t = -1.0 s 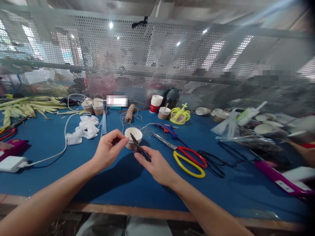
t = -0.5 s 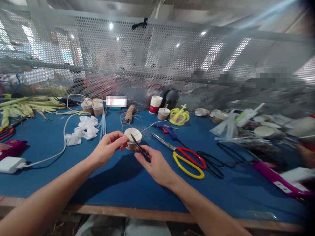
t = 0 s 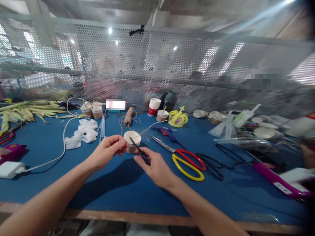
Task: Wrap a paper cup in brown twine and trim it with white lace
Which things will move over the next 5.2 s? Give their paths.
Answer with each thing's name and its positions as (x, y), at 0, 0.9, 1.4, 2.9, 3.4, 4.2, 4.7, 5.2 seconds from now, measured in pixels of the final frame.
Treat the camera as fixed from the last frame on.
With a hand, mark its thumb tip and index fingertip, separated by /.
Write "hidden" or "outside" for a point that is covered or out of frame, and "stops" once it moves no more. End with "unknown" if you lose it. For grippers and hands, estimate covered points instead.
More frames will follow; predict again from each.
small dark-handled pliers: (140, 151) (136, 153) (142, 166) (137, 164) (137, 164) hidden hidden hidden
short piece of brown twine: (127, 144) (123, 140) (123, 137) (134, 144) (134, 141) (133, 150) (130, 149) (131, 152)
left hand: (129, 141)/(126, 148) (126, 139)/(118, 145) (125, 137)/(117, 145) (130, 141)/(129, 142) (127, 138)/(124, 139) (133, 147)/(128, 147) (130, 143)/(124, 143) (128, 140)/(124, 141)
right hand: (134, 156)/(133, 153) (131, 160)/(132, 153) (136, 177)/(138, 160) (140, 142)/(137, 145) (143, 140)/(140, 142) (133, 154)/(133, 158) (134, 148)/(132, 155) (132, 158)/(136, 161)

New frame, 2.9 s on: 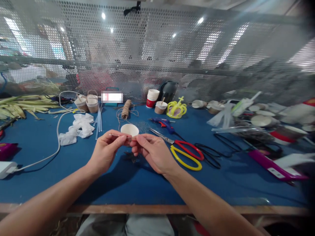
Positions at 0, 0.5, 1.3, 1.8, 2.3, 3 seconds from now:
short piece of brown twine: (131, 138) (132, 135) (131, 144) (127, 143) (129, 147) (126, 143)
left hand: (127, 135)/(126, 136) (123, 132)/(121, 134) (130, 141)/(126, 141) (127, 137)/(121, 138) (124, 134)/(120, 135) (124, 133)/(120, 135)
right hand: (138, 135)/(135, 138) (141, 134)/(138, 136) (131, 148)/(130, 152) (132, 142)/(129, 150) (130, 153)/(134, 155) (130, 147)/(128, 149)

